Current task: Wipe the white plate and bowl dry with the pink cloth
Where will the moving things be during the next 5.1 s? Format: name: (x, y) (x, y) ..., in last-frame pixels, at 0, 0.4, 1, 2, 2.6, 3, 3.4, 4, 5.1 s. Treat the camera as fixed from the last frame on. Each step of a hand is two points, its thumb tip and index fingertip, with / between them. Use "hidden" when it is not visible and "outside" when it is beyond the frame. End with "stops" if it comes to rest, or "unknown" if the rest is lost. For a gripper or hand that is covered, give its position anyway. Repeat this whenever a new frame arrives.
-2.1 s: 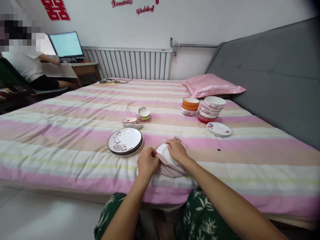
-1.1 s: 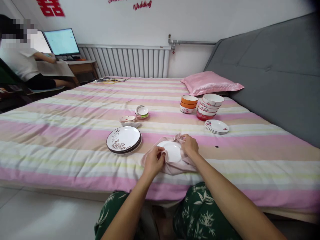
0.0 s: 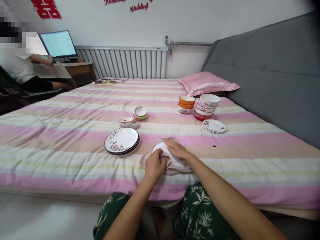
left hand: (165, 158)/(164, 152) (165, 157)/(163, 153) (164, 157)/(162, 152) (158, 157)/(157, 160) (153, 157)/(154, 158) (154, 158)/(154, 158) (154, 158)/(154, 158) (161, 158)/(159, 159) (172, 167)/(178, 166)
right hand: (167, 145)/(162, 141) (166, 146)/(163, 140) (169, 147)/(169, 140) (178, 145)/(176, 144) (186, 141)/(183, 139) (182, 145)/(182, 143) (177, 140)/(173, 140) (171, 153)/(169, 151) (166, 146)/(165, 146)

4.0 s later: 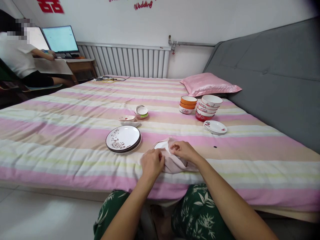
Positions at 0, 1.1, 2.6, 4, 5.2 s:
left hand: (162, 156)/(161, 158) (174, 166)/(180, 165) (177, 165)/(177, 154) (169, 164)/(176, 153) (157, 159)/(157, 158)
right hand: (173, 152)/(170, 150) (168, 145)/(167, 145) (167, 143)/(166, 143) (179, 150)/(183, 148) (169, 149)/(169, 151)

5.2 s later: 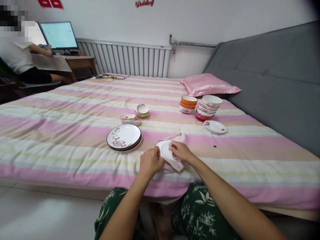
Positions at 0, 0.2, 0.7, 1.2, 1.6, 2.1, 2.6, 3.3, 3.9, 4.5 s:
right hand: (170, 148)/(169, 150) (172, 151)/(167, 153) (171, 150)/(170, 147) (171, 142)/(171, 143) (164, 150)/(163, 150) (175, 159)/(174, 161) (176, 146)/(176, 146) (166, 154)/(166, 154) (180, 161)/(178, 161) (195, 138)/(192, 136)

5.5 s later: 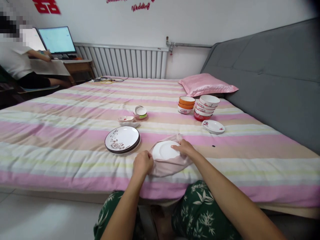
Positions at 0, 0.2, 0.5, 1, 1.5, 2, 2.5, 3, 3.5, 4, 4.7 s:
white plate: (166, 151) (167, 151) (169, 149) (173, 149) (174, 150) (180, 149) stops
pink cloth: (170, 165) (169, 165) (168, 163) (166, 161) (168, 162) (173, 155) (173, 155) (175, 154) (175, 154) (177, 160) (177, 157)
left hand: (150, 158)/(151, 159) (147, 156)/(149, 157) (143, 152)/(145, 154) (144, 153)/(144, 154) (161, 160)/(156, 167) (179, 158)/(177, 147) (160, 154)/(163, 148) (167, 154)/(170, 149) (168, 154)/(171, 149) (176, 162)/(177, 154) (179, 168)/(180, 155)
right hand: (171, 146)/(176, 146) (173, 146)/(177, 148) (176, 145)/(180, 148) (180, 146)/(184, 149) (181, 146)/(185, 148) (180, 146)/(184, 148) (181, 157)/(175, 155) (176, 144)/(179, 147) (175, 142)/(178, 146) (179, 161)/(185, 162) (174, 140)/(172, 138)

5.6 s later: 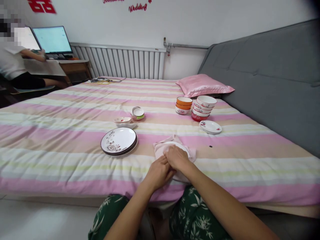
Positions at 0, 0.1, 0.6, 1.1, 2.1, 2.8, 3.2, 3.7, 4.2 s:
left hand: (175, 171)/(177, 167) (173, 170)/(176, 169) (156, 157)/(157, 156) (155, 156)/(156, 156) (154, 156)/(155, 155) (154, 156)/(155, 156) (154, 156)/(154, 156) (155, 157)/(156, 156) (158, 165)/(164, 155)

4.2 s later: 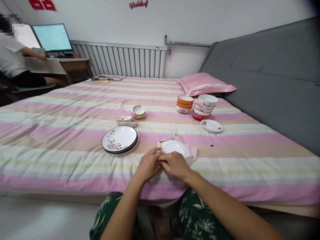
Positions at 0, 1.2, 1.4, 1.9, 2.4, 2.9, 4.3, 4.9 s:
white plate: (175, 150) (170, 149) (168, 147) (170, 151) stops
pink cloth: (175, 160) (169, 160) (164, 156) (156, 154) (165, 150) (164, 150) (166, 148) (169, 154)
left hand: (159, 163)/(165, 154) (149, 150)/(151, 149) (142, 145)/(142, 143) (148, 145)/(147, 141) (182, 165)/(180, 150) (181, 154)/(178, 144) (184, 159)/(184, 149) (184, 150)/(181, 142)
right hand: (161, 161)/(157, 162) (178, 142)/(177, 145) (178, 143)/(175, 143) (179, 146)/(176, 145) (178, 143)/(176, 144) (177, 142)/(175, 144) (178, 142)/(177, 143) (181, 141)/(179, 144)

